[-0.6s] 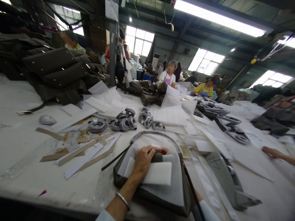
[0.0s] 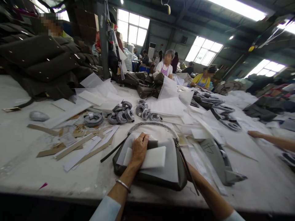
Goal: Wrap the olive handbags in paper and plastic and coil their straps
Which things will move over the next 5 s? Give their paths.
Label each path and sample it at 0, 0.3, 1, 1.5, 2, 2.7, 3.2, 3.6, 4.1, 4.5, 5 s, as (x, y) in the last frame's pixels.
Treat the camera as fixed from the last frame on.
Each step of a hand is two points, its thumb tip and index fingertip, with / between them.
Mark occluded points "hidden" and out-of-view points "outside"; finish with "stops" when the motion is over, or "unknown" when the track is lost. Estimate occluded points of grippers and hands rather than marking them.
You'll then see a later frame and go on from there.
white rectangular foam pad: (145, 157) (149, 160) (151, 163) (146, 161) (150, 164) stops
long translucent wrapping strip: hidden (178, 204) (167, 208) (167, 204) (165, 199) (166, 196) (165, 164) (166, 162) (167, 164) (167, 167) (170, 175)
left hand: (147, 135)/(149, 139) (150, 137)/(151, 139) (161, 152)/(165, 152) (163, 165)/(165, 165) (163, 170)/(167, 168) (163, 170)/(167, 169) (162, 169)/(167, 170) (163, 170)/(167, 169) (163, 169)/(166, 169) (163, 171)/(165, 172) (166, 175)/(168, 177)
right hand: (176, 157)/(166, 156) (172, 191)/(169, 195) (166, 188)/(160, 184) (162, 176)/(159, 174) (167, 144)/(169, 140) (168, 149)/(165, 147) (169, 162)/(162, 152) (172, 158)/(160, 146) (170, 151)/(166, 151) (168, 158)/(166, 155) (169, 163)/(164, 164)

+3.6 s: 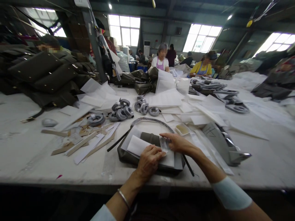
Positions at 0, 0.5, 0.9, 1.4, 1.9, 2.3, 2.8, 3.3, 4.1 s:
olive handbag with translucent wrapping: (151, 150) (151, 149) (151, 149) (151, 149) (151, 149) (148, 146) stops
white rectangular foam pad: (151, 151) (150, 151) (150, 151) (151, 151) (151, 151) (148, 147) stops
long translucent wrapping strip: (165, 149) (167, 150) (167, 153) (169, 159) (167, 156) (166, 160) (166, 161) (167, 168) (166, 154)
left hand: (162, 155)/(166, 154) (162, 154)/(166, 154) (162, 156)/(165, 157) (164, 159)/(167, 161) (165, 160)/(166, 160) (163, 164)/(167, 162) (163, 158)/(168, 155) (162, 157)/(169, 153) (162, 160)/(166, 154)
right hand: (171, 145)/(159, 136) (169, 139)/(165, 140) (167, 145)/(165, 143) (168, 149)/(163, 150) (171, 165)/(166, 160) (171, 161)/(164, 154) (176, 186)/(168, 178) (172, 186)/(167, 186) (168, 153)/(165, 154)

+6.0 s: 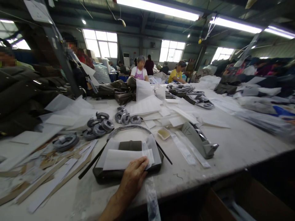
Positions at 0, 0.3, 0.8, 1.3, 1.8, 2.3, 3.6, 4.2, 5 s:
white rectangular foam pad: (128, 160) (129, 159) (130, 157) (131, 154) (130, 152) (129, 154) (129, 158) stops
long translucent wrapping strip: (150, 181) (150, 182) (151, 187) (151, 188) (153, 206) (152, 197) (151, 191) (151, 190) (152, 169)
white foam tube: hidden hidden hidden (193, 218) (115, 178) (117, 180) (113, 183) stops
left hand: (143, 169)/(149, 161) (141, 171)/(150, 162) (144, 171)/(150, 164) (143, 167)/(147, 166) (143, 162)/(148, 163) (144, 165)/(148, 162) (146, 171)/(151, 162) (147, 170)/(151, 162) (144, 170)/(150, 160)

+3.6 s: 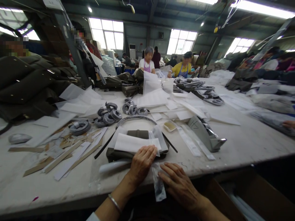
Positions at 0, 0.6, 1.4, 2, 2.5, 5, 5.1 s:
long translucent wrapping strip: (157, 174) (158, 173) (160, 155) (154, 144) (154, 143) (156, 142) (156, 142)
left hand: (153, 156)/(158, 149) (154, 155)/(158, 149) (151, 156)/(157, 148) (151, 156)/(153, 141) (152, 157)/(157, 149) stops
right hand: (169, 181)/(159, 175) (167, 182)/(160, 186) (164, 154)/(156, 155) (152, 141)/(151, 144) (153, 142)/(152, 144) (225, 151)/(225, 154) (217, 148)/(218, 152)

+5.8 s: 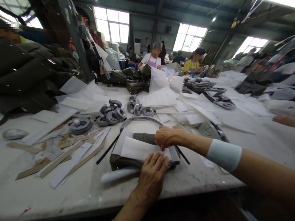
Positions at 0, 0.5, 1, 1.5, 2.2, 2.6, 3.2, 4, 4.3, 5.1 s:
long translucent wrapping strip: (165, 152) (165, 151) (164, 149) (165, 141) (163, 150) stops
left hand: (163, 168)/(169, 159) (164, 168)/(169, 159) (163, 168)/(169, 159) (164, 168)/(168, 158) (129, 163)/(133, 157) (127, 164)/(129, 161) (133, 139)/(133, 138) (131, 134)/(128, 135) (122, 157)/(126, 148) (118, 173)/(119, 175)
right hand: (163, 149)/(162, 147) (157, 145)/(156, 140) (161, 137)/(162, 138) (156, 146)/(150, 144) (133, 170)/(133, 149) (131, 171)/(130, 154) (130, 173)/(130, 154) unknown

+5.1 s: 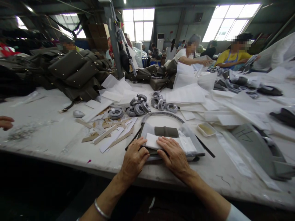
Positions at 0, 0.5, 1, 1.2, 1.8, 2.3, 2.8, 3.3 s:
left hand: (146, 152)/(147, 155) (147, 154)/(147, 156) (146, 153)/(147, 155) (147, 157)/(148, 155) (146, 151)/(149, 152) (147, 149)/(151, 144) (148, 149)/(153, 144) (143, 146)/(153, 144)

